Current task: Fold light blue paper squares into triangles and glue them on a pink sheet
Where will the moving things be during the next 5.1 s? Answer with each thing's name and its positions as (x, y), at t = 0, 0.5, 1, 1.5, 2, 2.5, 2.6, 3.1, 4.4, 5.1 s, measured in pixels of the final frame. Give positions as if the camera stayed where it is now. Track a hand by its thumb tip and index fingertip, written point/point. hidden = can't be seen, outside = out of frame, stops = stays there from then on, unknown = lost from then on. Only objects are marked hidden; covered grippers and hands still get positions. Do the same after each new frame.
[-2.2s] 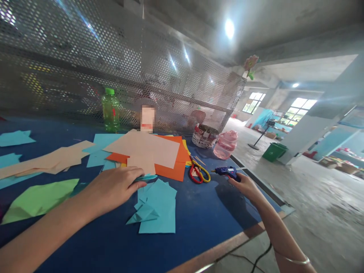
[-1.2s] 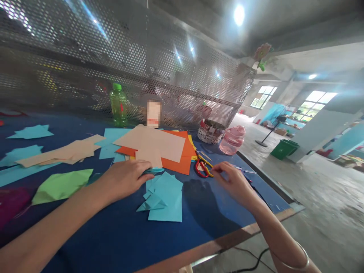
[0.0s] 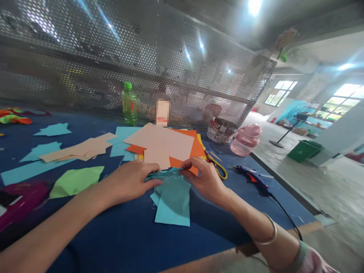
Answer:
light blue paper strip with triangles: (155, 175) (153, 179) (152, 179) (153, 178) (153, 178) (156, 176) (156, 177) (157, 177) (162, 186) (163, 188)
folded light blue paper triangle: (171, 174) (167, 176) (168, 175) (168, 176) (169, 175) (169, 176) (170, 176) (170, 176) (182, 187) (181, 189)
left hand: (160, 179)/(156, 179) (162, 183)/(156, 186) (164, 184)/(158, 186) (165, 181)/(155, 187) (165, 180)/(153, 188) (164, 180)/(151, 190) (164, 180)/(151, 191) (165, 180)/(151, 191) (165, 188)/(159, 194) (163, 189)/(162, 194)
right hand: (182, 171)/(182, 171) (179, 173)/(180, 173) (179, 174)/(179, 175) (179, 174)/(179, 175) (180, 175)/(179, 175) (180, 175)/(179, 176) (180, 176)/(179, 176) (180, 176)/(179, 177) (173, 189)/(172, 189) (171, 191)/(172, 192)

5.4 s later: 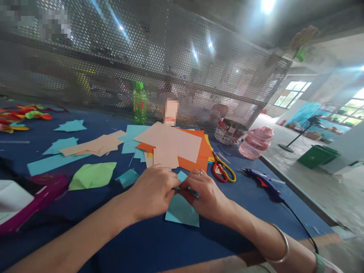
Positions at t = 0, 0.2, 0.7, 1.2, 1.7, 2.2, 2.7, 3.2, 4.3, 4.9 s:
light blue paper strip with triangles: (175, 189) (175, 185) (171, 179) (173, 179) (172, 178) (173, 174) (158, 156) (162, 154) stops
folded light blue paper triangle: (191, 192) (190, 188) (186, 183) (187, 182) (185, 180) (180, 175) (176, 155) (186, 153) stops
light blue paper square: (182, 210) (182, 210) (182, 210) (182, 210) (182, 210) (182, 210) (182, 210) (182, 210) (168, 177) (168, 176)
left hand: (171, 189)/(170, 196) (171, 186)/(170, 191) (170, 182)/(169, 183) (171, 182)/(170, 185) (169, 178)/(169, 182) (169, 177)/(171, 180) (174, 175)/(176, 177) (180, 191)/(177, 191) (163, 165)/(164, 168) (164, 164)/(163, 166)
right hand: (180, 188)/(182, 193) (178, 191)/(180, 189) (179, 192)/(180, 188) (179, 188)/(183, 188) (178, 185)/(179, 175) (178, 183)/(176, 167) (181, 159)/(181, 150) (194, 156)/(192, 156) (190, 173)/(192, 182) (187, 168)/(187, 168)

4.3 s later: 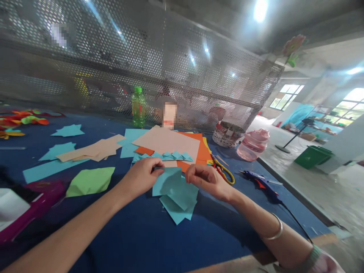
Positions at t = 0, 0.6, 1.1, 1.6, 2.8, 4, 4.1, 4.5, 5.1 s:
light blue paper square: (168, 181) (168, 180) (176, 185) (176, 174) (184, 170) (180, 177) (180, 178) (179, 175) (179, 175)
left hand: (162, 169)/(164, 172) (163, 168)/(163, 170) (174, 174)/(170, 176) (178, 174)/(170, 172) (187, 173)/(185, 171) unknown
right hand: (189, 177)/(191, 185) (187, 172)/(186, 171) (184, 176)/(183, 166) (192, 168)/(189, 161) (188, 167)/(196, 173) (183, 176)/(191, 179) (184, 176)/(190, 180) (179, 183)/(183, 179) (181, 181)/(185, 175)

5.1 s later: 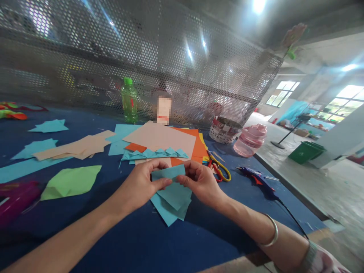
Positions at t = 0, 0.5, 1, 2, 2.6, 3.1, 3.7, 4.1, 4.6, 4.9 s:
light blue paper square: (169, 174) (172, 170) (169, 174) (178, 165) (168, 171) (169, 175) (173, 175) (172, 189) (167, 188) (164, 188)
left hand: (174, 180)/(169, 174) (165, 177)/(165, 170) (175, 184)/(173, 167) (163, 177)/(157, 168) (168, 180)/(161, 181) (165, 180)/(157, 185) (176, 178)/(166, 183) (176, 178)/(170, 166) (167, 178)/(167, 164) (159, 178)/(166, 166)
right hand: (172, 180)/(177, 173) (177, 173)/(179, 167) (170, 180)/(175, 171) (178, 172)/(184, 161) (175, 175)/(181, 162) (178, 172)/(179, 168) (178, 176)/(174, 181) (177, 184)/(175, 192) (174, 188)/(171, 190) (172, 194)/(169, 199)

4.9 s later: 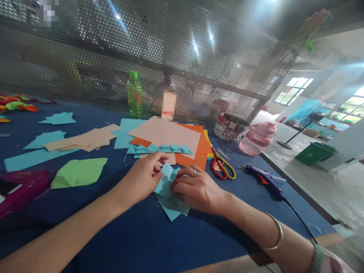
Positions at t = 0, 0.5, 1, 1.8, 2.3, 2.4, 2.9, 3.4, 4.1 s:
light blue paper square: (168, 182) (169, 190) (167, 190) (168, 190) (168, 190) (169, 190) (170, 189) (169, 189) (167, 186)
left hand: (163, 172)/(170, 161) (143, 195)/(166, 202) (142, 199)/(165, 204) (144, 198)/(168, 199) (143, 201)/(168, 201) (145, 200)/(167, 203) (149, 198)/(167, 203) unknown
right hand: (176, 189)/(173, 193) (171, 196)/(173, 194) (168, 189)/(175, 189) (169, 188)/(176, 188) (169, 187)/(176, 188) (170, 187)/(176, 188) (174, 185)/(177, 181) (177, 185)/(175, 180) (185, 184)/(174, 189)

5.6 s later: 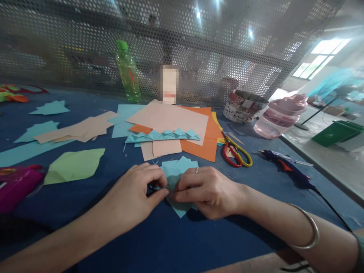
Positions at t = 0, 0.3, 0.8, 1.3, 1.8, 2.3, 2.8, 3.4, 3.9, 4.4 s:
light blue paper square: (169, 187) (170, 187) (169, 186) (167, 186) (166, 186) (164, 180) stops
left hand: (163, 187)/(161, 192) (163, 187)/(162, 189) (162, 185)/(163, 183) (158, 184)/(158, 181) (163, 189)/(159, 182) (146, 204)/(171, 209) (146, 210)/(172, 209) (146, 210)/(173, 207) (147, 209)/(178, 200) (155, 203)/(175, 202)
right hand: (191, 194)/(175, 207) (191, 196)/(179, 210) (193, 196)/(179, 209) (193, 196)/(178, 209) (193, 196)/(178, 209) (192, 194)/(176, 208) (170, 183)/(174, 181) (168, 181)/(174, 182) (169, 181)/(174, 181) (167, 186)/(174, 180)

